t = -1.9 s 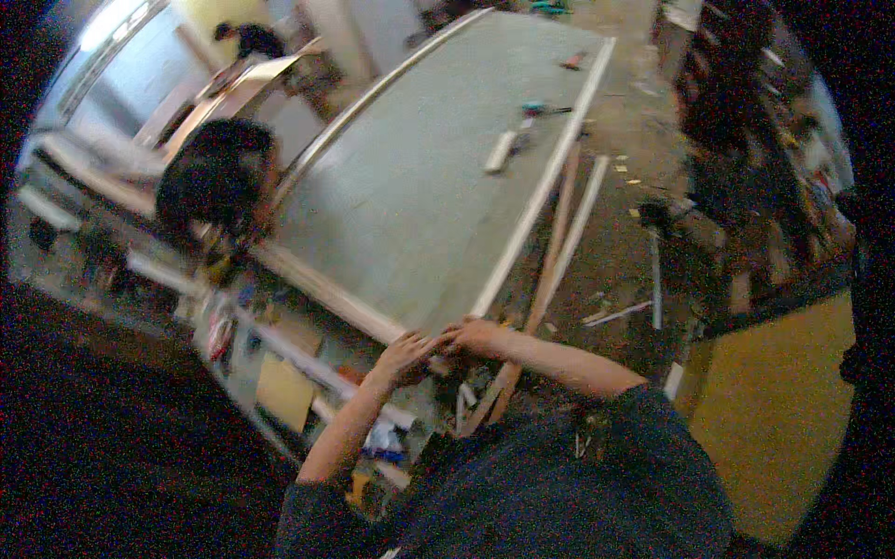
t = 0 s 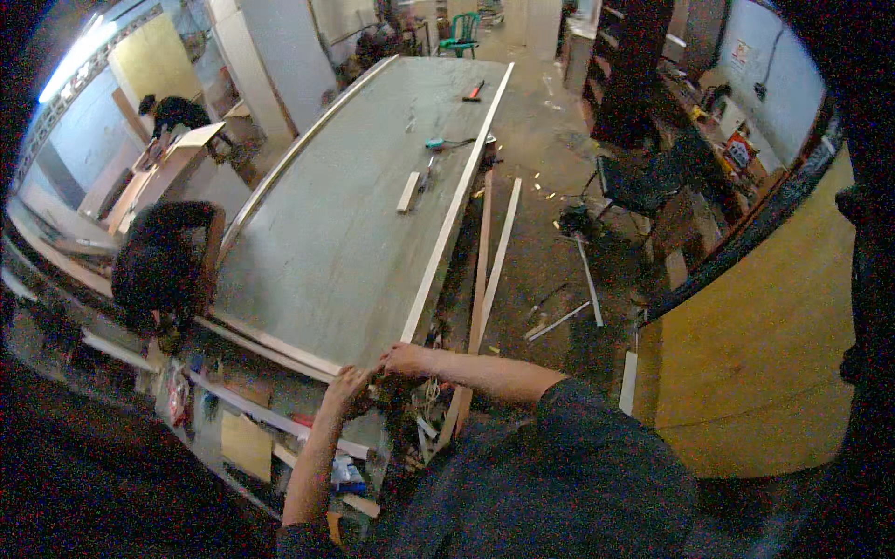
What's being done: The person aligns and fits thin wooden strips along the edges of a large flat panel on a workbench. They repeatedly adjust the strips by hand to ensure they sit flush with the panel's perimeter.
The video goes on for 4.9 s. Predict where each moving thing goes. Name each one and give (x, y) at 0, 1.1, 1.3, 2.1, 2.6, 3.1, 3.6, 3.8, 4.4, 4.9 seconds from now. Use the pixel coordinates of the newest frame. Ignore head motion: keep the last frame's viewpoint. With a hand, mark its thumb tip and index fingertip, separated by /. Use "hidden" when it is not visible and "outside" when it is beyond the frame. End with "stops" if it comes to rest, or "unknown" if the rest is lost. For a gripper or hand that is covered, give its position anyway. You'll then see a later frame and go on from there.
left hand: (370, 395)/(377, 365) (371, 395)/(373, 369) (369, 396)/(378, 361) (367, 389)/(382, 361) (377, 389)/(383, 363) (378, 390)/(388, 358) (382, 377)/(390, 359) stops
right hand: (391, 373)/(384, 374) (394, 376)/(381, 375) (395, 373)/(381, 373) (396, 372)/(385, 372) (407, 372)/(392, 373) stops

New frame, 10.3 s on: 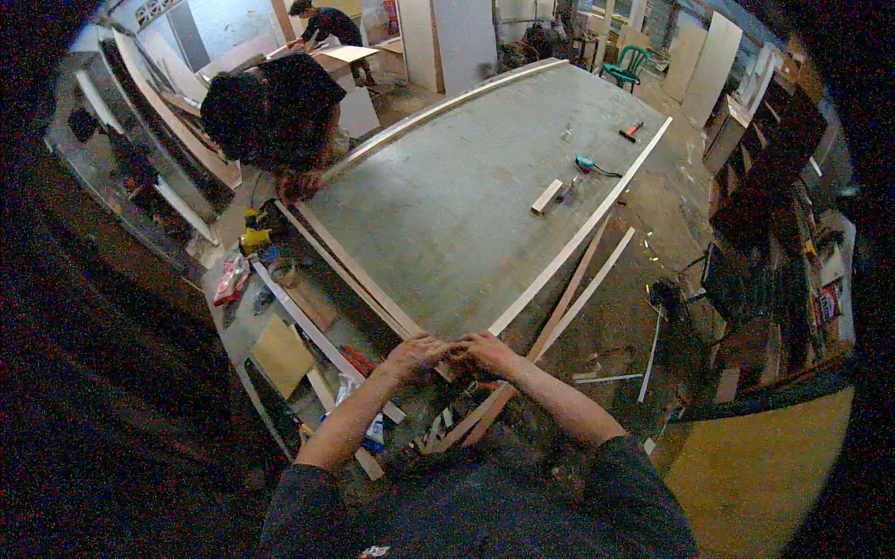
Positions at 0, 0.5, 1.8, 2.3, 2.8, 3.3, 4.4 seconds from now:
short light wooden edge strip: (351, 285) (354, 284) (368, 282) (378, 292) (388, 299) (378, 302) (369, 294)
left hand: (434, 358)/(449, 345) (433, 359)/(451, 345) (425, 358)/(438, 346) (422, 369)/(438, 355) (425, 368)/(442, 359) (416, 368)/(429, 360) (413, 369)/(431, 359)
right hand: (468, 360)/(450, 357) (466, 359)/(449, 355) (463, 360)/(444, 359) (462, 368)/(443, 365) (465, 369)/(459, 364) (452, 373)/(448, 366) (451, 377)/(441, 358)

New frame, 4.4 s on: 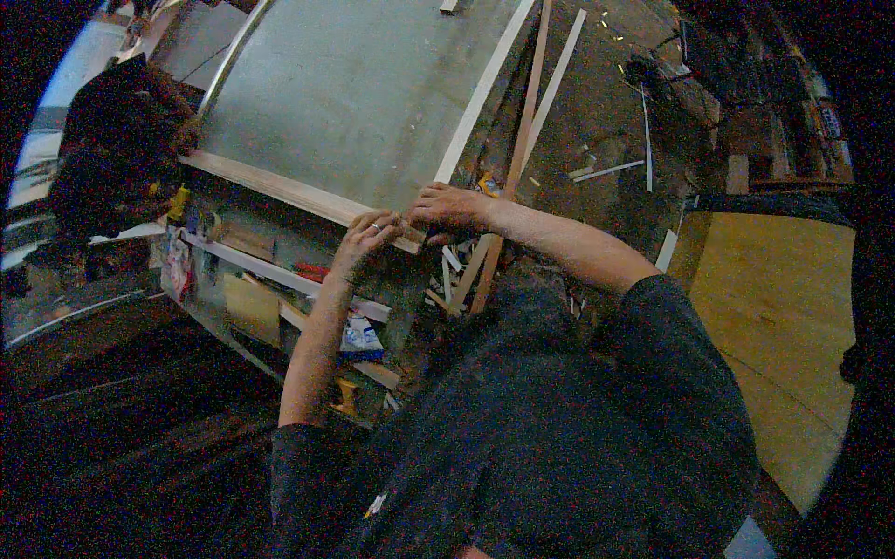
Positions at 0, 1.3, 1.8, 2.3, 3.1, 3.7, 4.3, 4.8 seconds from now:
left hand: (383, 245)/(397, 226) (410, 228)/(420, 214) (409, 228)/(417, 216) (405, 230)/(415, 216) (406, 230)/(416, 218) (407, 226)/(419, 211) (402, 232)/(411, 222) (380, 244)/(391, 209)
right hand: (429, 238)/(408, 220) (448, 229)/(428, 219) (449, 224)/(432, 217) (441, 224)/(428, 217) (443, 227)/(427, 220) (451, 228)/(432, 214) (441, 220)/(425, 215) (420, 210)/(409, 211)

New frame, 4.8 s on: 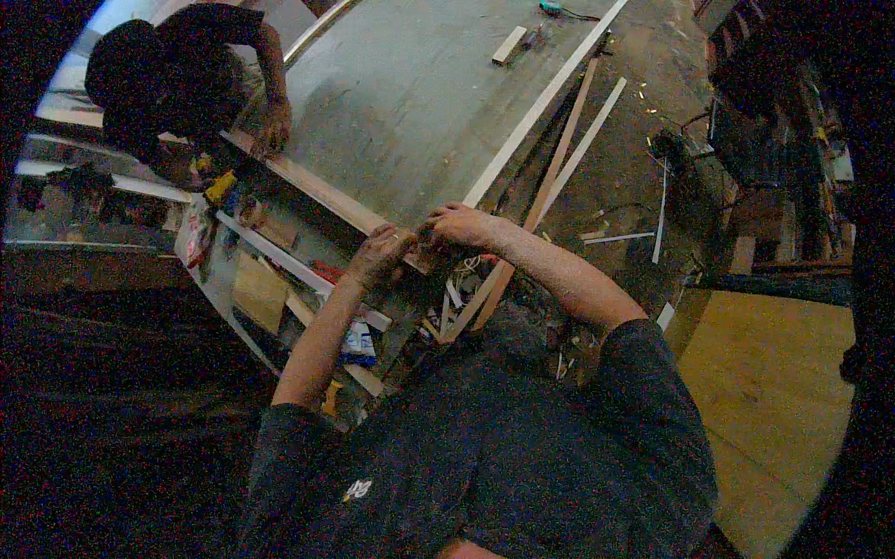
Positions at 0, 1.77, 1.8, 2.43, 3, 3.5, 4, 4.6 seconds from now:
short light wooden edge strip: (320, 194) (348, 197) stops
left hand: (397, 267)/(414, 237) (456, 239)/(413, 248) (455, 239)/(411, 248) (442, 241)/(406, 249) (442, 238)/(412, 252) (431, 242)/(411, 254) (441, 242)/(410, 260) (431, 245)/(416, 256)
right hand: (440, 243)/(429, 242) (446, 227)/(439, 228) (446, 226)/(438, 226) (435, 221)/(426, 223) (441, 227)/(431, 231) (435, 222)/(420, 225) stops

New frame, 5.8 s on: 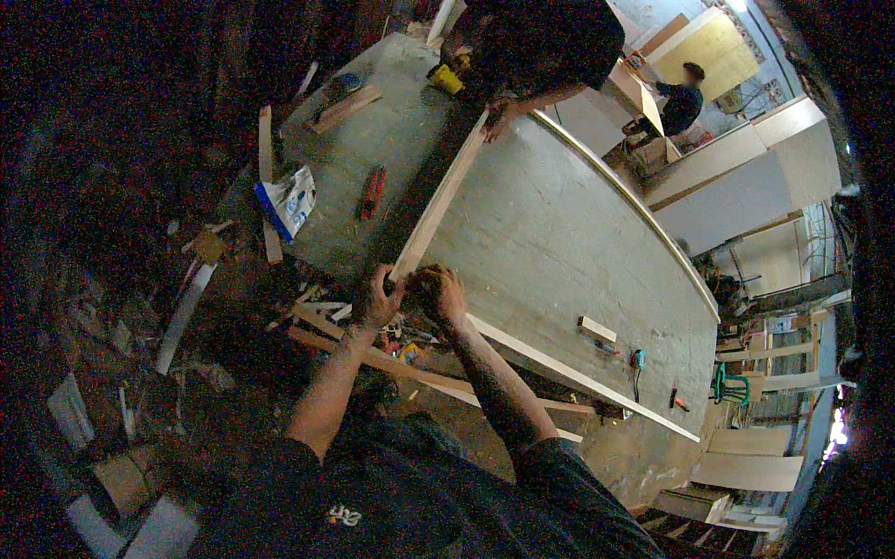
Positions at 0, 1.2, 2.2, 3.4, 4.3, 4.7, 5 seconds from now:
left hand: (404, 281)/(393, 266) (409, 285)/(397, 268) (413, 281)/(406, 263) (410, 275)/(401, 260) (403, 270)/(390, 256) (399, 272)/(384, 259) (388, 278)/(373, 257)

